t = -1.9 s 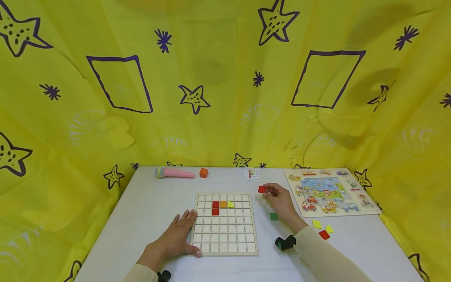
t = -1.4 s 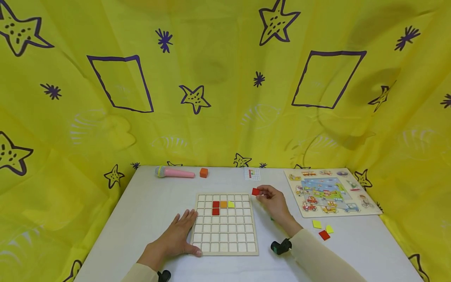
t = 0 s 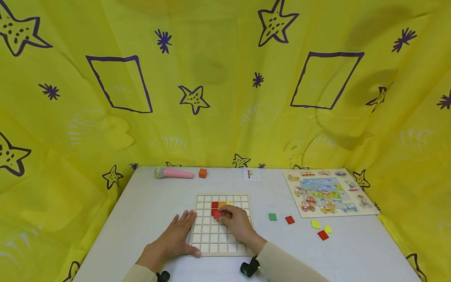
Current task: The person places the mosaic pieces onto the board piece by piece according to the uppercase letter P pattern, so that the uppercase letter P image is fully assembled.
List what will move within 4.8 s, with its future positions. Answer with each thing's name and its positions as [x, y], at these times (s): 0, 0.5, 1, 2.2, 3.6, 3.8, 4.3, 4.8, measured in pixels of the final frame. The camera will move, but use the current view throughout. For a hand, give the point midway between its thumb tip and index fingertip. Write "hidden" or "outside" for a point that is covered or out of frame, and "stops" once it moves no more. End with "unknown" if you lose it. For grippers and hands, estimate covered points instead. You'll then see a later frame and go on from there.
right hand: [221, 217] [219, 220] [219, 221] [220, 217] [282, 210] [290, 216] stops

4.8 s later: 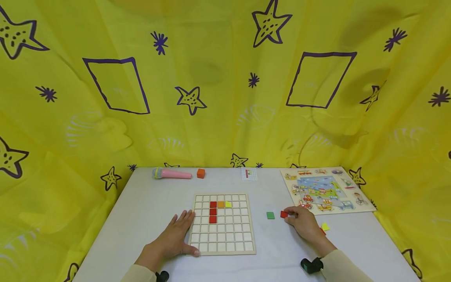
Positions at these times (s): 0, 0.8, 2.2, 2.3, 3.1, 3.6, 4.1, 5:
red square mosaic tile: [284, 214] [280, 204] [240, 206] [237, 207] [216, 221] [214, 224] [212, 228] [213, 228]
right hand: [289, 216] [284, 207] [245, 207] [241, 208] [220, 222] [216, 227] stops

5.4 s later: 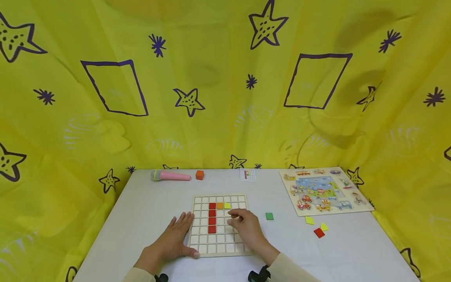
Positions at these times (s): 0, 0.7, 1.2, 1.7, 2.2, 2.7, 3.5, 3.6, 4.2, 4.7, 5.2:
red square mosaic tile: [319, 233] [319, 232] [319, 232] [311, 232] [305, 232] [305, 228] [296, 215] [293, 213] [270, 209] [250, 210] [228, 219]
right hand: [231, 219] [295, 217] [325, 233] [317, 234] [311, 233] [311, 229] [302, 217] [299, 216] [276, 210] [255, 211] [232, 221]

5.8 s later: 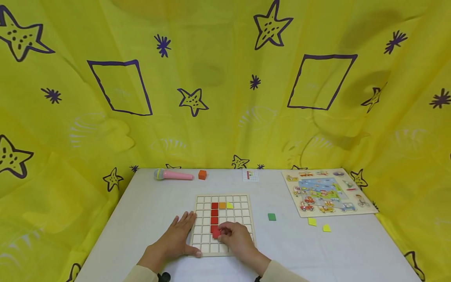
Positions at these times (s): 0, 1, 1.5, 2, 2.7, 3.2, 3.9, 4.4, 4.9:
green square mosaic tile: [272, 217] [272, 217] [272, 217] [272, 217] [272, 217] [272, 214] [272, 211] [271, 205] [258, 201]
right hand: [220, 236] [218, 238] [228, 223] [261, 208] [277, 214] [277, 214] [277, 213] [277, 206] [264, 202]

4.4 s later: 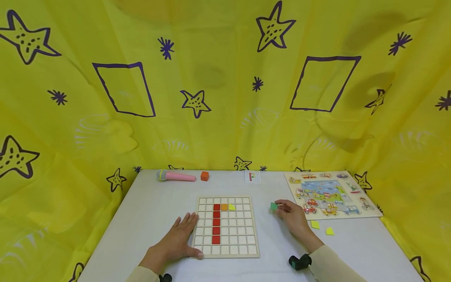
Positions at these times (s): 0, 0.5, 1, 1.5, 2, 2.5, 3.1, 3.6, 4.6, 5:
green square mosaic tile: [273, 207] [261, 203] [247, 202] [233, 209] [226, 218] [224, 222] stops
right hand: [280, 208] [267, 204] [252, 204] [237, 211] [230, 220] [229, 223] [228, 223] [228, 224] [231, 217] [242, 209]

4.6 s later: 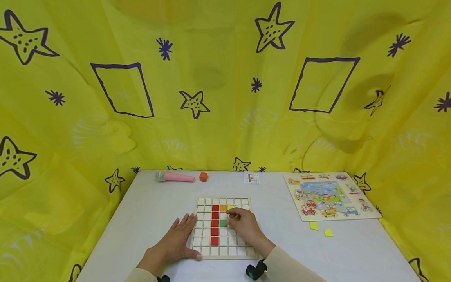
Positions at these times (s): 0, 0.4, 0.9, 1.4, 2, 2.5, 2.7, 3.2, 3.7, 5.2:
yellow mosaic tile: [328, 233] [328, 233] [328, 233] [328, 233] [328, 233] [328, 232] [326, 234] [321, 237] [319, 236] [272, 212]
right hand: [230, 218] [241, 210] [265, 206] [290, 208] [324, 220] [329, 231] [327, 233] [326, 236] [322, 237] [276, 211]

